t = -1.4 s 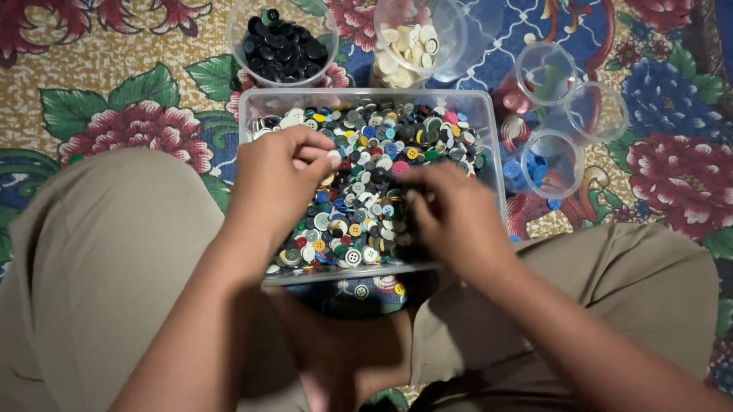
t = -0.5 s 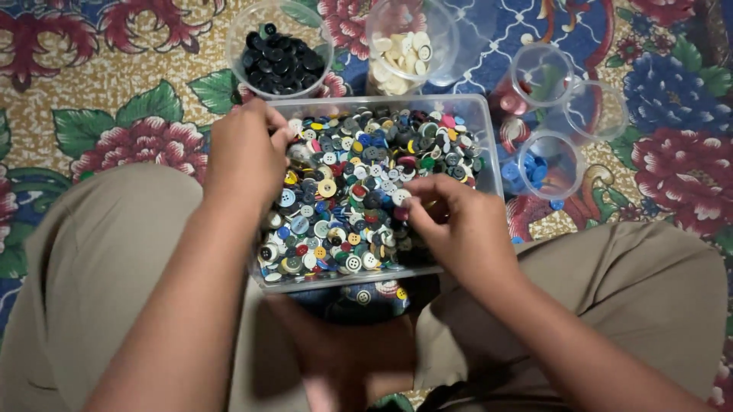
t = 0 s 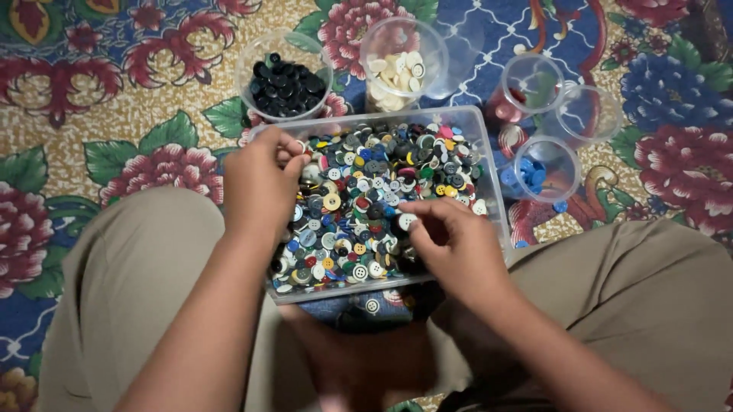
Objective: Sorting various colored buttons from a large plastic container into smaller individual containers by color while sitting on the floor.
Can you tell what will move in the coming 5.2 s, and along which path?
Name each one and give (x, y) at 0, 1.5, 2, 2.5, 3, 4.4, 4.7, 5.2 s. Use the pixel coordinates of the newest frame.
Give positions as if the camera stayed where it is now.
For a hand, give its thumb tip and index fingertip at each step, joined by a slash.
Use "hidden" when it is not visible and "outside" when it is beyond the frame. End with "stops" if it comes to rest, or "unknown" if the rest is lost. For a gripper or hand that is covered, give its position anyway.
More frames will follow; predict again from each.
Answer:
small white button: (300, 147) (399, 163) hidden hidden hidden hidden hidden hidden
small white button: (407, 222) (406, 178) hidden hidden hidden hidden hidden hidden
left hand: (306, 162)/(297, 157) (361, 194)/(346, 172) (352, 204)/(337, 175) (386, 195)/(336, 164) (421, 212)/(420, 203) (331, 185)/(326, 188) (379, 202)/(374, 190) (367, 180)/(353, 167)
right hand: (416, 229)/(403, 210) (421, 152)/(400, 147) (459, 30)/(436, 46) (453, 201)/(436, 165) (459, 204)/(434, 169) (398, 247)/(361, 231) (436, 230)/(401, 201) (443, 224)/(406, 198)

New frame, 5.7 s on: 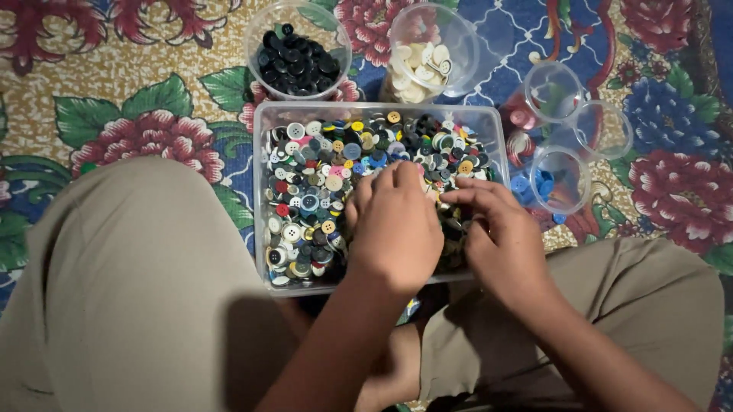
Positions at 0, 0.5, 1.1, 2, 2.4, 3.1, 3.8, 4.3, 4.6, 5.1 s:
cream button: hidden (433, 202) (482, 194) hidden hidden hidden hidden hidden hidden hidden
left hand: (433, 197)/(418, 185) (434, 212)/(435, 209) (380, 226)/(391, 189) (353, 213)/(370, 182) (355, 210)/(368, 183) (372, 199)/(366, 189) (363, 197)/(371, 180) stops
right hand: (482, 225)/(438, 200) (439, 209)/(419, 189) (495, 198)/(482, 175) (482, 99)/(470, 91) (469, 171)/(469, 135) (441, 171)/(433, 143) (452, 223)/(433, 193) (454, 212)/(438, 183) (449, 211)/(450, 194) (437, 223)/(431, 209)

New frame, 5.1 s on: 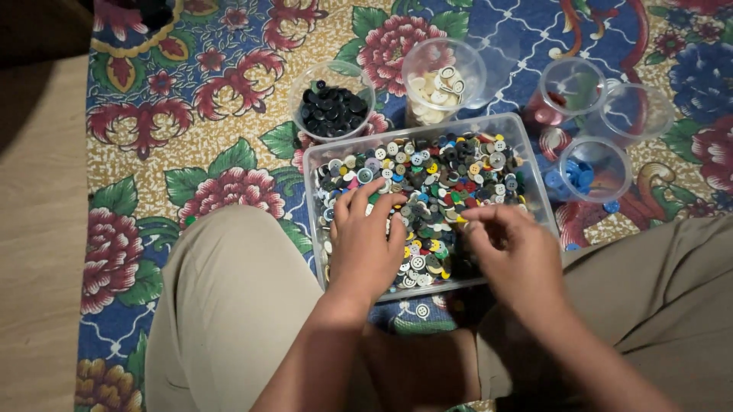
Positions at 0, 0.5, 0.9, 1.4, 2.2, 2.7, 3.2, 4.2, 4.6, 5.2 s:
large white button: hidden hidden hidden (448, 210) (491, 154) (473, 86) (444, 98) stops
left hand: (394, 216)/(404, 201) (394, 225)/(401, 205) (394, 226)/(400, 207) (398, 228)/(395, 199) (425, 228)/(411, 188) (424, 236)/(419, 206) (421, 236)/(403, 187) (395, 219)/(381, 161) (407, 238)/(418, 194) (406, 158)/(397, 155)
right hand: (472, 233)/(465, 219) (532, 237)/(537, 238) (512, 231)/(518, 235) (462, 212)/(443, 195) (512, 159)/(481, 131) (485, 86)/(479, 63) (501, 226)/(487, 194) (473, 246)/(418, 216) (481, 202)/(459, 163) (481, 202)/(446, 175)

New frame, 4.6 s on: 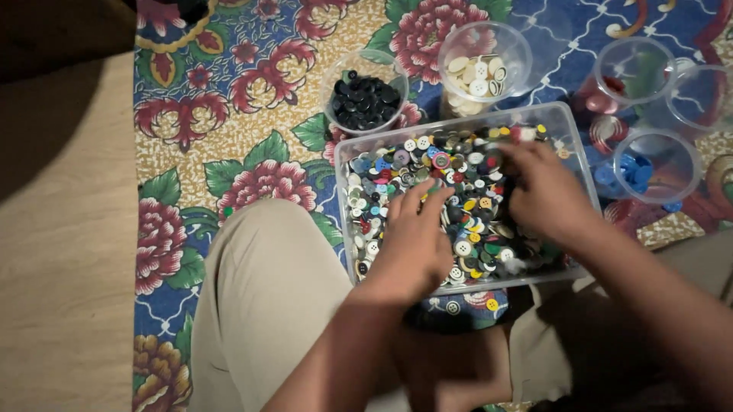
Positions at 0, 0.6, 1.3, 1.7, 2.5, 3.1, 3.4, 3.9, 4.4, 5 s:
blue button: hidden hidden (451, 152) (654, 157) hidden hidden hidden hidden hidden hidden
handful of mixed buttons: hidden hidden hidden hidden hidden hidden hidden hidden (511, 224) (523, 160)
left hand: (436, 235)/(450, 188) (438, 149)/(428, 145) (455, 155)/(455, 153) (650, 169)/(639, 170) (422, 202)/(413, 180) (413, 211)/(413, 191) (412, 213)/(416, 189) (407, 210)/(409, 187) (484, 201)/(450, 167) (440, 207)/(442, 181)
right hand: (522, 195)/(499, 152) (520, 196)/(481, 167) (513, 196)/(505, 159) (518, 208)/(518, 163) (466, 212)/(459, 170) (466, 213)/(451, 185) (509, 161)/(518, 134) (448, 196)/(442, 187) (459, 267)/(484, 181) (512, 184)/(518, 151)

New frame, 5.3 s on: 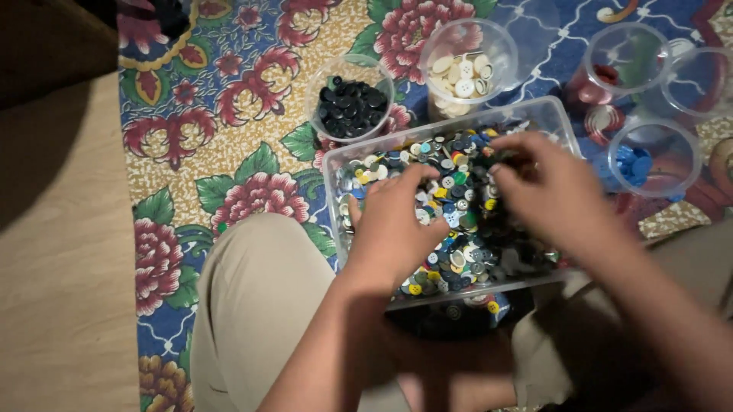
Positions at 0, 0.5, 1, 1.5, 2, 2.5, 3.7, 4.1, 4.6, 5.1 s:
left hand: (438, 226)/(435, 178) (448, 220)/(454, 177) (414, 214)/(416, 176) (411, 215)/(408, 176) (408, 221)/(408, 176) (405, 225)/(419, 191) (455, 247)/(456, 228) (448, 257)/(449, 235) (436, 241)/(439, 222) (437, 232)/(440, 213)
right hand: (503, 178)/(495, 148) (469, 206)/(494, 161) (515, 223)/(534, 184) (435, 213)/(457, 168) (472, 232)/(447, 185) (520, 218)/(472, 193) (492, 215)/(490, 180) (506, 207)/(500, 193) (478, 203)/(469, 187) (516, 204)/(522, 194)

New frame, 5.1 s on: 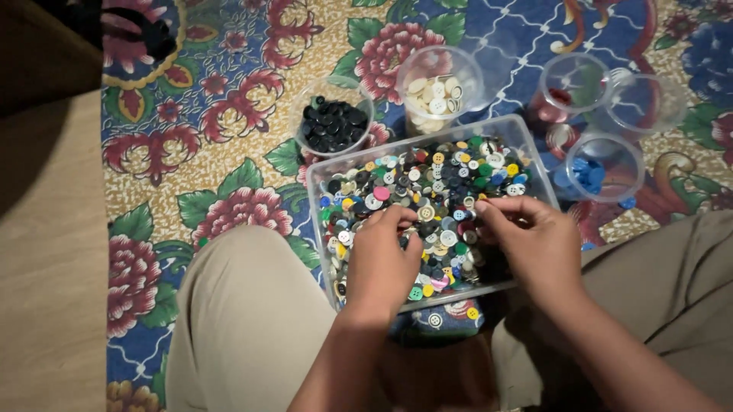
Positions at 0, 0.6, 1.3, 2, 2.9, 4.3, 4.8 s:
red button: (479, 211) (556, 94) hidden hidden hidden hidden hidden
left hand: (412, 238)/(414, 221) (414, 245)/(417, 224) (425, 238)/(428, 225) (422, 250)/(418, 232) (436, 249)/(439, 243) (448, 256)/(442, 251) (445, 264)/(446, 256)
right hand: (481, 212)/(486, 203) (581, 89)/(553, 93) (442, 234)/(452, 199) (477, 200)/(476, 178) (509, 205)/(506, 196) (466, 229)/(460, 204) (505, 218)/(510, 202)

